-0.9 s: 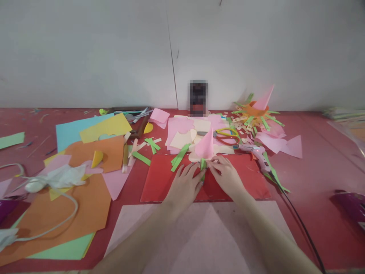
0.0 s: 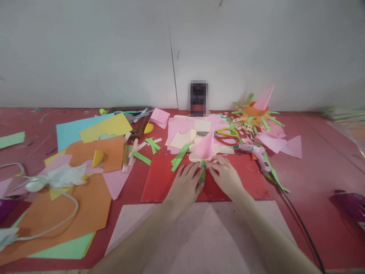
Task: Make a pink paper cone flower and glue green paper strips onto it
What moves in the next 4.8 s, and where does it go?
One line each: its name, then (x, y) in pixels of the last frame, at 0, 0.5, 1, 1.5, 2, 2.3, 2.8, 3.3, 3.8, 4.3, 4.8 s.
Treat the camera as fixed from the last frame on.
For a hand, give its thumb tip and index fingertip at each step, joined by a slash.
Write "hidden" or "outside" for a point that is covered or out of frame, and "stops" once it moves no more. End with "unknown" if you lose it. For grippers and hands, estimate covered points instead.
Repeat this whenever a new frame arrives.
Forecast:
green paper strip: (202, 172) (203, 172) (203, 173) (203, 171) (202, 172) (202, 172) (202, 172) (202, 172) (199, 169) (199, 165) (194, 157)
left hand: (202, 182)/(205, 169) (206, 178)/(206, 165) (208, 178)/(206, 165) (210, 176)/(208, 165) (194, 161)/(200, 159) (192, 160)/(196, 158) (194, 162)/(198, 157) (201, 168)/(203, 162) (196, 164)/(202, 163) (206, 172)/(208, 170) (190, 159)/(192, 159)
right hand: (210, 166)/(204, 164) (213, 163)/(207, 163) (216, 161)/(211, 163) (216, 160)/(211, 162) (225, 157)/(221, 152) (224, 158)/(221, 151) (221, 159)/(218, 153) (224, 152)/(217, 151) (226, 156)/(220, 156) (227, 155)/(222, 155) (222, 158)/(217, 159)

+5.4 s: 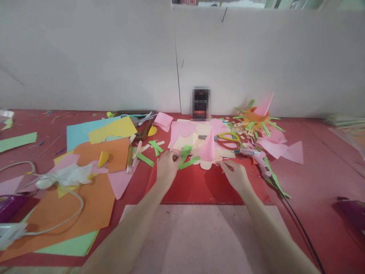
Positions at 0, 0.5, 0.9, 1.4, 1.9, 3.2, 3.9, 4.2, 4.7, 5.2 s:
green paper strip: hidden (182, 158) (197, 161) (207, 171) (201, 173) (205, 178) (201, 180) (201, 187) stops
green paper strip: hidden (183, 155) (192, 147) (213, 169) (220, 159) (216, 166) (217, 181) (218, 188) (223, 183) (223, 183)
green paper strip: hidden (181, 148) (189, 150) (206, 167) (203, 166) (206, 172) (203, 166) (202, 165) (203, 163) (209, 169)
left hand: (179, 158)/(178, 160) (176, 152)/(177, 154) (183, 152)/(184, 156) (202, 167)/(203, 167) (199, 166)/(201, 165) (204, 172)/(204, 172) (199, 165)/(201, 161) (199, 165)/(201, 161) (198, 164)/(200, 159) (206, 170)/(208, 164)
right hand: (222, 163)/(216, 164) (223, 161)/(219, 159) (221, 160)/(216, 160) (220, 161)/(216, 164) (230, 157)/(227, 155) (222, 160)/(220, 159) (212, 171)/(210, 176) (214, 172)/(213, 184) (208, 177)/(207, 187) (214, 165)/(215, 174)

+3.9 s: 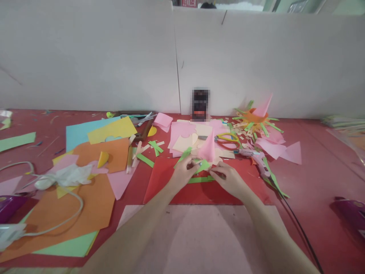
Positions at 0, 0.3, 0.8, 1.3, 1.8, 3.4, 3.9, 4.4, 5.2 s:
pink hot glue gun: (258, 158) (258, 158) (258, 158) (258, 158) (258, 158) (258, 158) (259, 155) (245, 156) (229, 160)
green paper strip: (201, 180) (201, 188) stops
green paper strip: (217, 180) (217, 188) (222, 184) stops
green paper strip: (203, 166) (202, 166) (202, 163) (209, 169) (210, 167) (203, 173) (204, 175) (204, 174) (205, 184)
left hand: (199, 165)/(201, 161) (199, 166)/(201, 161) (198, 164)/(200, 159) (206, 170)/(208, 164) (203, 168)/(206, 163) (201, 172)/(206, 166) (197, 170)/(202, 163) (199, 169)/(204, 163) (197, 170)/(204, 170)
right hand: (212, 171)/(210, 176) (214, 172)/(213, 184) (208, 177)/(207, 187) (214, 165)/(215, 174) (219, 161)/(217, 163) unknown

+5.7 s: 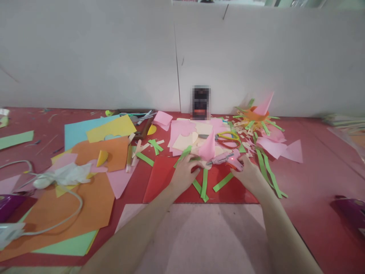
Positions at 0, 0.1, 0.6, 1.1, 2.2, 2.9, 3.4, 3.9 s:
pink hot glue gun: (229, 158) (229, 158) (231, 156) (255, 153) (265, 158) stops
left hand: (197, 169)/(204, 168) (197, 169)/(204, 168) (197, 169)/(204, 169) (197, 169)/(202, 168) (203, 174)/(202, 172) (206, 181)/(207, 169) stops
right hand: (233, 168)/(237, 164) (233, 168)/(237, 163) (231, 166)/(237, 160) (251, 161)/(258, 157) (213, 167)/(211, 169) (214, 168)/(210, 168) (214, 166)/(211, 168) (208, 173)/(208, 175)

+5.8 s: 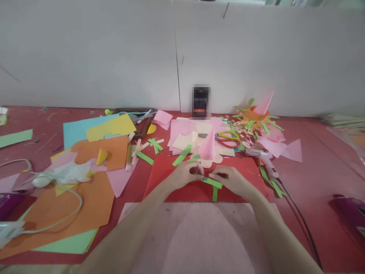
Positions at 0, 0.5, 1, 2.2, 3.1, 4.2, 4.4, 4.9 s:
green paper strip: (212, 182) (208, 183) (203, 172) (205, 174) stops
left hand: (204, 178)/(202, 177) (206, 174)/(206, 170) (202, 164)/(201, 167) (204, 166)/(203, 167) (204, 166)/(204, 165) (204, 169)/(205, 162) stops
right hand: (212, 176)/(212, 181) (210, 179)/(210, 181) (213, 167)/(212, 169) (214, 164)/(212, 165) (214, 164)/(211, 164) (211, 168)/(207, 168) (211, 165)/(206, 164) (213, 165)/(207, 165)

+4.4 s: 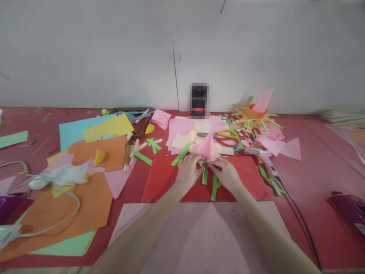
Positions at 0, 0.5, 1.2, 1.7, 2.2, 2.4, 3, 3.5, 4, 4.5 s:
pink paper cone flower: (206, 149) (206, 149) (206, 149) (206, 149) (206, 148) (206, 148) (209, 148) (207, 141) (213, 139) (212, 140)
green paper strip: (205, 174) (205, 173) (205, 173) (205, 173) (205, 172) (205, 173) (205, 171) (198, 166) (194, 153) (195, 150)
left hand: (203, 168)/(204, 162) (203, 168)/(204, 162) (203, 168)/(204, 162) (203, 168)/(204, 161) (202, 166)/(204, 161) (195, 150)/(197, 146) (211, 130)/(208, 128) (205, 121)/(206, 120) (207, 116)/(209, 113) (207, 120)/(209, 117)
right hand: (210, 165)/(205, 163) (212, 164)/(206, 164) (212, 163)/(207, 163) (211, 165)/(205, 165) (218, 160)/(213, 159) (227, 157)/(223, 155) (232, 154)/(228, 153) (233, 154)/(229, 152) stops

